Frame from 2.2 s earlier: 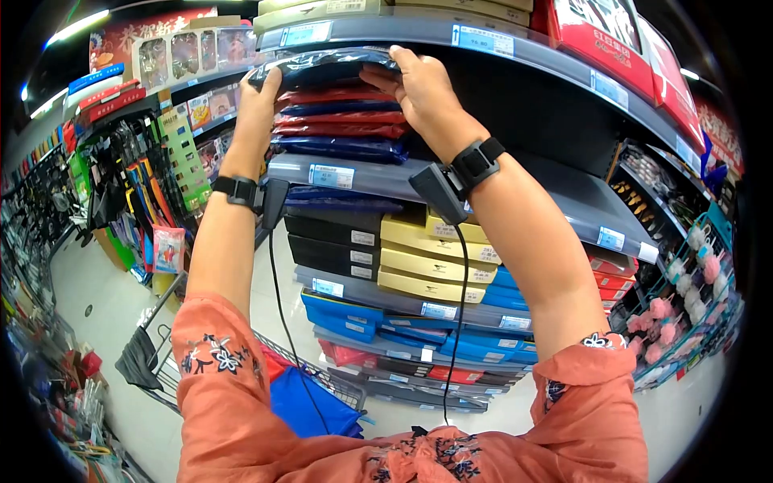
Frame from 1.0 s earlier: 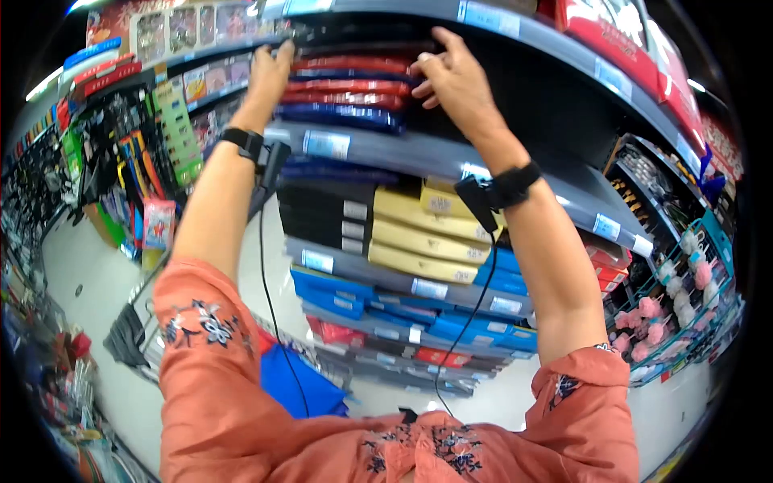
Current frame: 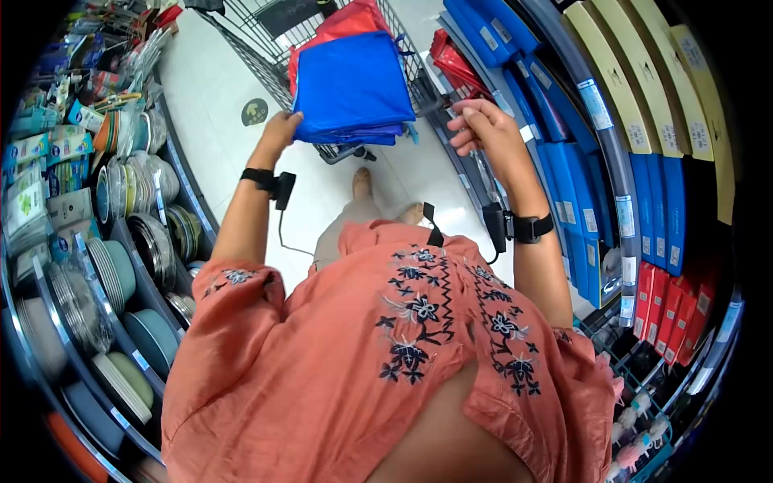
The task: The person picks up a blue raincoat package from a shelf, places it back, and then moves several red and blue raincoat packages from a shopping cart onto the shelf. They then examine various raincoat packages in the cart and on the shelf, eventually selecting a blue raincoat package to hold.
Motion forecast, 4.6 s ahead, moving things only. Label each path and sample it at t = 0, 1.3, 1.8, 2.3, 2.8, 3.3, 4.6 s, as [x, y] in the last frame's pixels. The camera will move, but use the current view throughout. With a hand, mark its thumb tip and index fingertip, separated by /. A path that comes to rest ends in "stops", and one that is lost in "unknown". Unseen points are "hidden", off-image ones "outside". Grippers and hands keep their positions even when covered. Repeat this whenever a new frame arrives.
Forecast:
blue raincoat package: [351, 82] [344, 82] [367, 126] [367, 127] [367, 128] [369, 124] outside
left hand: [301, 112]/[297, 118] [391, 102]/[382, 97] [331, 134]/[329, 136] [317, 146]/[313, 156] [318, 138]/[316, 149] [318, 117]/[326, 126] [283, 11]/outside
right hand: [468, 108]/[454, 108] [411, 81]/[396, 85] [413, 151]/[413, 151] [409, 161]/[410, 160] [411, 150]/[412, 148] [411, 132]/[408, 127] [537, 46]/[522, 8]

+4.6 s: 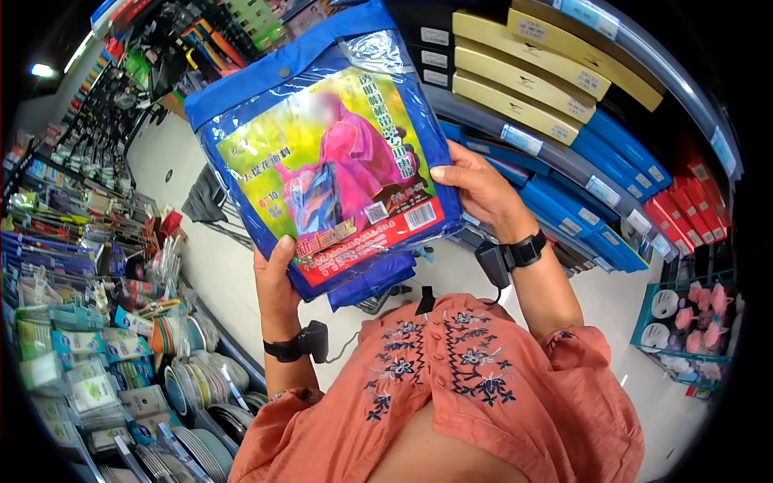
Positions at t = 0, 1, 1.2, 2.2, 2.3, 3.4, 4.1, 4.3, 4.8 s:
blue raincoat package: [326, 155] [357, 144] [356, 148] [359, 165] [359, 166] [347, 190] [344, 201] [339, 198] [337, 202]
left hand: [286, 238]/[280, 210] [299, 225]/[292, 192] [301, 228]/[290, 192] [306, 234]/[296, 201] [306, 234]/[298, 200] [306, 246]/[298, 216] [305, 253]/[296, 223] [303, 257]/[294, 226] [301, 259]/[293, 230]
right hand: [434, 170]/[414, 141] [468, 166]/[446, 134] [467, 167]/[445, 135] [462, 176]/[442, 146] [461, 177]/[442, 147] [446, 191]/[432, 165] [439, 198]/[424, 174] [436, 200]/[422, 176] unknown

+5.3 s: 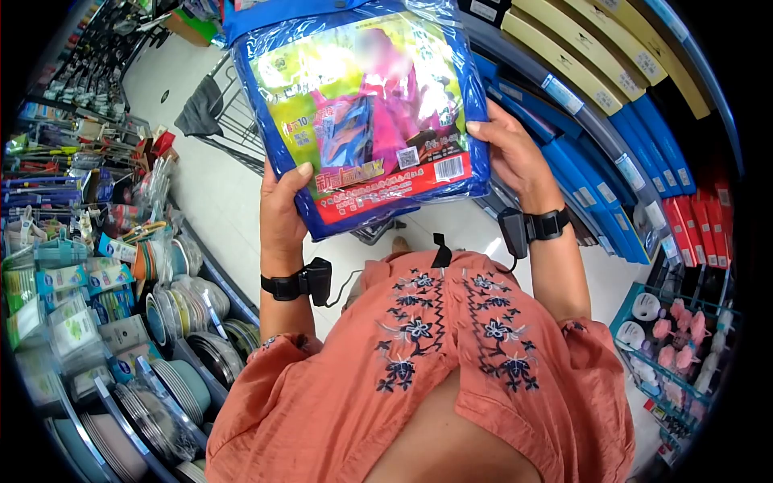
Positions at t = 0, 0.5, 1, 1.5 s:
blue raincoat package: [360, 109] [375, 118] [380, 115] [376, 110]
left hand: [306, 167]/[299, 134] [307, 161]/[301, 131] [305, 160]/[299, 134] [294, 156]/[292, 132]

